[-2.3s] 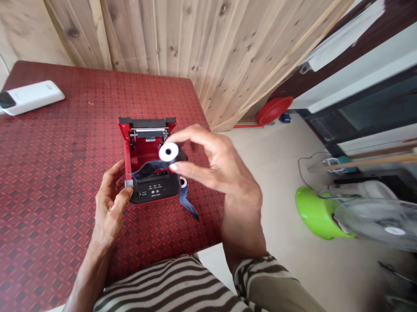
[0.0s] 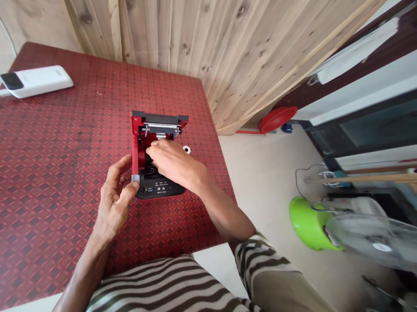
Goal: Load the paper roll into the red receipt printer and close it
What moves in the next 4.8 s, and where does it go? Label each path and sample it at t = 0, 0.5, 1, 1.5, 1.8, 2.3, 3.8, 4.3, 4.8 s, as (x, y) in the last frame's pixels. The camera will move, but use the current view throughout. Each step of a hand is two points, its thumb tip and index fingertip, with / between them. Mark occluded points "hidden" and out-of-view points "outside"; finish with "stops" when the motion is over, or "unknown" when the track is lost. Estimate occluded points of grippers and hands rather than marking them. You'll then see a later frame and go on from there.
left hand: (138, 180)/(132, 157) (135, 174)/(130, 153) (139, 113)/(142, 117) unknown
right hand: (155, 154)/(150, 160) (159, 175)/(139, 171) (169, 180)/(157, 183) (168, 179)/(159, 180) (170, 181)/(161, 181) (169, 179)/(159, 178) (182, 179)/(180, 167) (186, 176)/(185, 165) (170, 157)/(159, 156)

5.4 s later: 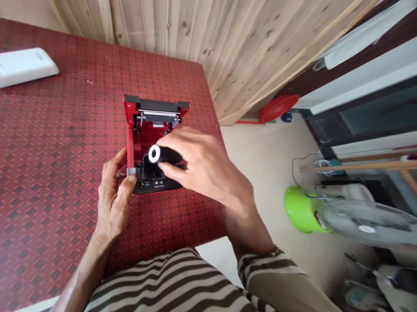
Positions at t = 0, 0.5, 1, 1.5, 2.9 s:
dark paper roll with white core: (189, 146) (189, 146) (186, 145) (173, 148) (153, 151)
dark paper roll with white core: (163, 155) (183, 183) stops
left hand: (133, 172)/(129, 149) (130, 174)/(124, 147) (129, 173)/(125, 147) (131, 174)/(128, 150) (110, 90)/(112, 86)
right hand: (163, 157)/(156, 151) (180, 189)/(178, 183) (181, 152)/(182, 140) (176, 159)/(166, 145) (157, 164)/(156, 171)

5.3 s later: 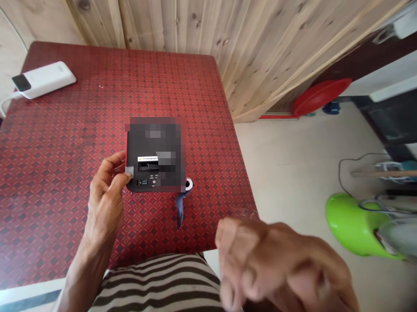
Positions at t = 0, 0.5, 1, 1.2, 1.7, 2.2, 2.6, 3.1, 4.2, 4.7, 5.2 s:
red and black receipt printer: (154, 158) (154, 158) (152, 151) (153, 150) (152, 150) (151, 149) (152, 149) (152, 147) (153, 148) (153, 148) (153, 154)
dark paper roll with white core: hidden (154, 159) (147, 150) (146, 150) (195, 135) (187, 143) stops
dark paper roll with white core: (188, 185) (188, 185) (188, 185) (188, 185) (188, 185) (188, 185) (187, 185) (170, 158) (149, 153) (154, 150) (154, 150)
left hand: (131, 170)/(130, 155) (131, 171)/(127, 154) (128, 172)/(127, 157) (132, 172)/(127, 153) (132, 172)/(127, 150) (132, 172)/(128, 148) (132, 172)/(128, 147) (133, 173)/(129, 150) (133, 173)/(129, 150) (110, 140)/(110, 124) (130, 112)/(135, 103)
right hand: (307, 251)/(250, 278) (325, 226)/(255, 253) (152, 148)/(146, 150) (150, 146)/(146, 149) (186, 144)/(188, 136) (180, 151)/(182, 139) (188, 187)/(187, 175) (171, 167)/(163, 152) (155, 147)/(148, 149) (157, 171)/(150, 176) (162, 179)/(158, 178)

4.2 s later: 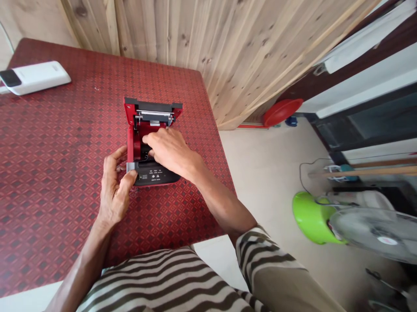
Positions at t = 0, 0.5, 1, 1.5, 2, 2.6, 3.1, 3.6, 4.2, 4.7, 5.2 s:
red and black receipt printer: (153, 146) (153, 146) (152, 152) (153, 152) (154, 153) (154, 154) (155, 154) (150, 148) (153, 148) stops
dark paper roll with white core: (149, 151) (160, 145) (160, 145) (160, 145) (160, 145) (160, 145) (160, 145) (160, 145) (155, 135) (149, 150) (149, 151)
left hand: (134, 169)/(129, 148) (116, 136)/(112, 123) (133, 112)/(136, 105) (146, 152)/(141, 134) (134, 156)/(133, 140) (131, 163)/(124, 148) (135, 163)/(129, 147) (129, 165)/(124, 149) (132, 166)/(128, 153) stops
right hand: (153, 146)/(146, 149) (157, 167)/(150, 172) (161, 174)/(157, 173) (167, 173)/(161, 176) (178, 178)/(175, 168) (187, 180)/(187, 166) (188, 175)/(184, 165) (172, 156)/(162, 154) (167, 140)/(162, 140) (152, 144)/(147, 147) (150, 147)/(149, 152)

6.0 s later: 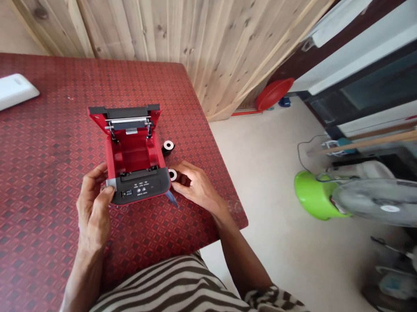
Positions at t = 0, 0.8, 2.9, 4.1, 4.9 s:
dark paper roll with white core: (167, 148) (187, 136) (135, 170) stops
left hand: (110, 184)/(107, 166) (111, 185)/(108, 166) (100, 142)/(100, 127) (114, 182)/(108, 161) (113, 181)/(109, 162)
right hand: (170, 181)/(167, 178) (177, 150)/(171, 135) (143, 183)/(131, 189) (180, 171)/(170, 169) (179, 164)/(169, 162)

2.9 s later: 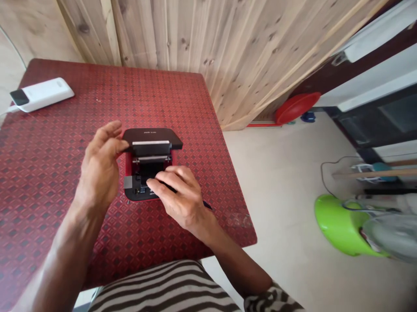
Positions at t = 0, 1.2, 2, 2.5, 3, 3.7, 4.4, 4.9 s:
dark paper roll with white core: (151, 170) (151, 170) (151, 170) (145, 161) (170, 151) (178, 151) hidden hidden
dark paper roll with white core: (183, 180) (183, 180) (183, 180) (183, 180) (183, 180) (183, 180) (173, 160) (149, 159)
left hand: (124, 141)/(125, 128) (131, 178)/(127, 159) (129, 178)/(127, 159) (125, 180)/(127, 163) stops
right hand: (157, 183)/(145, 187) (193, 176)/(184, 173) (193, 170)/(184, 166) (146, 153)/(142, 158) (167, 157)/(164, 150) (181, 159)/(184, 147) (174, 171)/(167, 157) (153, 157)/(152, 163)

